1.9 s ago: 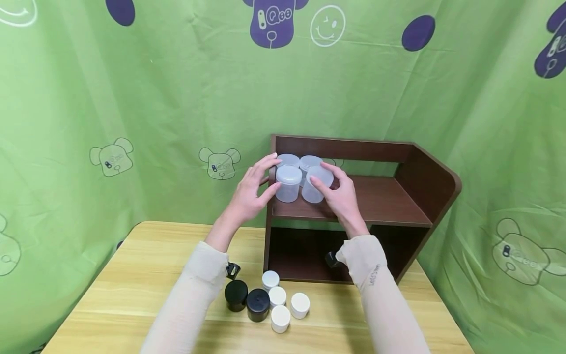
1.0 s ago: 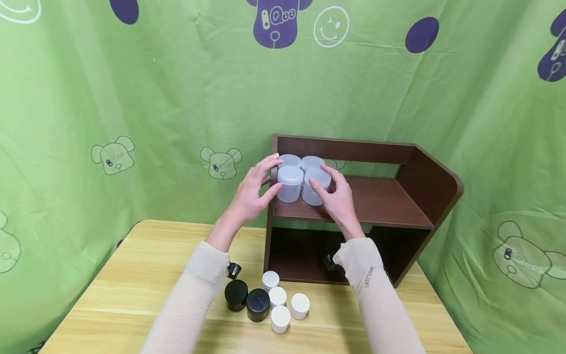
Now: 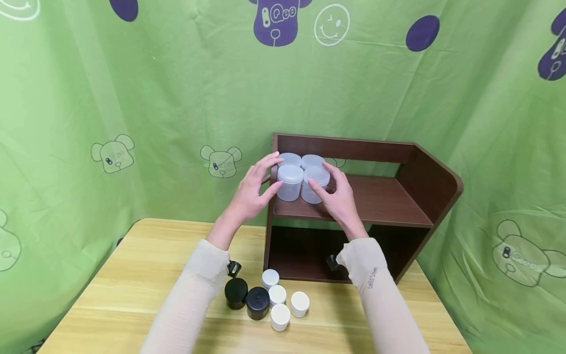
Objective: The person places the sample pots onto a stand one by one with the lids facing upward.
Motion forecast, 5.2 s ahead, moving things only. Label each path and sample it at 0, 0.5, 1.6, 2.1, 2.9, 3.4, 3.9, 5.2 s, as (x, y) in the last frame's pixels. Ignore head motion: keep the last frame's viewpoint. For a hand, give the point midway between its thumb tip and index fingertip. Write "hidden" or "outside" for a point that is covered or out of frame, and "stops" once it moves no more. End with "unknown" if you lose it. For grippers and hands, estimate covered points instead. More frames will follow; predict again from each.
small white pot: (300, 303) (300, 303) (300, 303) (300, 303) (302, 306) (303, 305) (305, 296) (323, 245)
right hand: (330, 172) (338, 180) (321, 266) (316, 290) (313, 304) (313, 303) (316, 294) (333, 243)

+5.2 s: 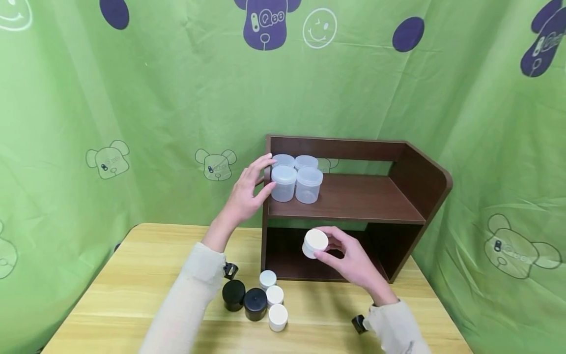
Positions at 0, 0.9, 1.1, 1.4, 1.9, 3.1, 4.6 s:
small white pot: (315, 243) (331, 196) (334, 185) (337, 176) (335, 160) (327, 170) (325, 174)
right hand: (326, 241) (343, 195) (346, 185) (350, 174) (348, 158) (340, 168) (339, 172)

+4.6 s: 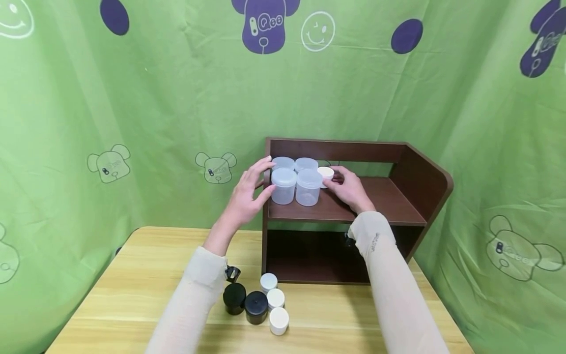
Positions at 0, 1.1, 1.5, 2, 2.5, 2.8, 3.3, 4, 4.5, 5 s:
small white pot: (279, 321) (279, 321) (279, 321) (279, 321) (279, 321) (279, 321) (277, 322) (278, 319) (284, 304) (289, 287)
right hand: (339, 174) (345, 168) (341, 186) (313, 244) (298, 298) (296, 313) (290, 320) (290, 316) (297, 300) (303, 284)

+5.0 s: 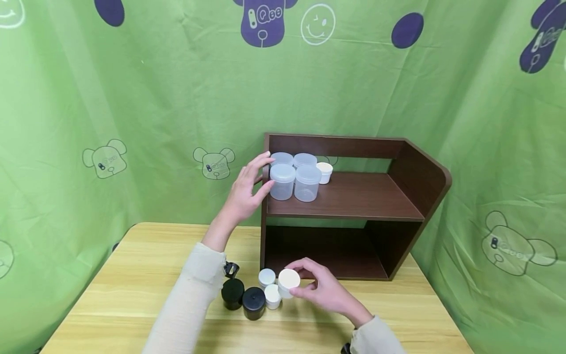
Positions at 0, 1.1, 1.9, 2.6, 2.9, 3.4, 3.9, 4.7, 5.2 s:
small white pot: (288, 282) (315, 238) (336, 190) (331, 179) (329, 182) stops
right hand: (302, 279) (329, 236) (350, 188) (344, 177) stops

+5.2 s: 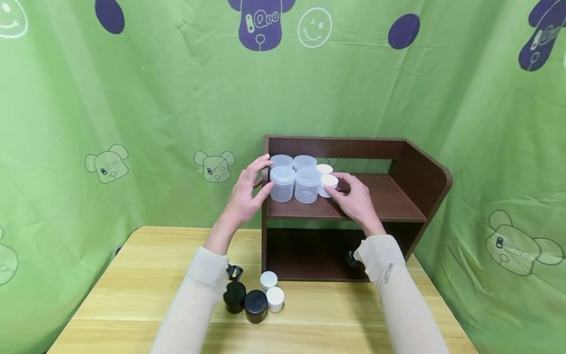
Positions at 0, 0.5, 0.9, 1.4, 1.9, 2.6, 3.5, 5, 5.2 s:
small white pot: (274, 299) (274, 299) (274, 299) (274, 299) (274, 299) (274, 299) (273, 298) (286, 275) (289, 268)
right hand: (341, 181) (342, 181) (345, 177) (343, 177) (315, 221) (295, 280) (286, 296) (299, 274) (303, 267)

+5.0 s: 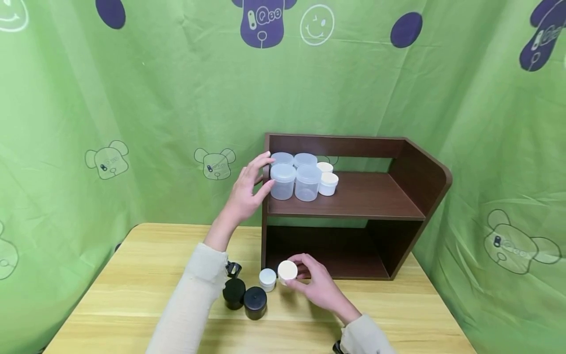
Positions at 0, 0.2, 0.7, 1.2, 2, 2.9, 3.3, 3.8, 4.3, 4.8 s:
small white pot: (287, 272) (290, 266) (306, 244) (320, 219) (353, 174) (349, 159) (347, 166) (346, 170) stops
right hand: (300, 271) (303, 265) (318, 243) (332, 218) (365, 173) (363, 157) (361, 161) (359, 165) stops

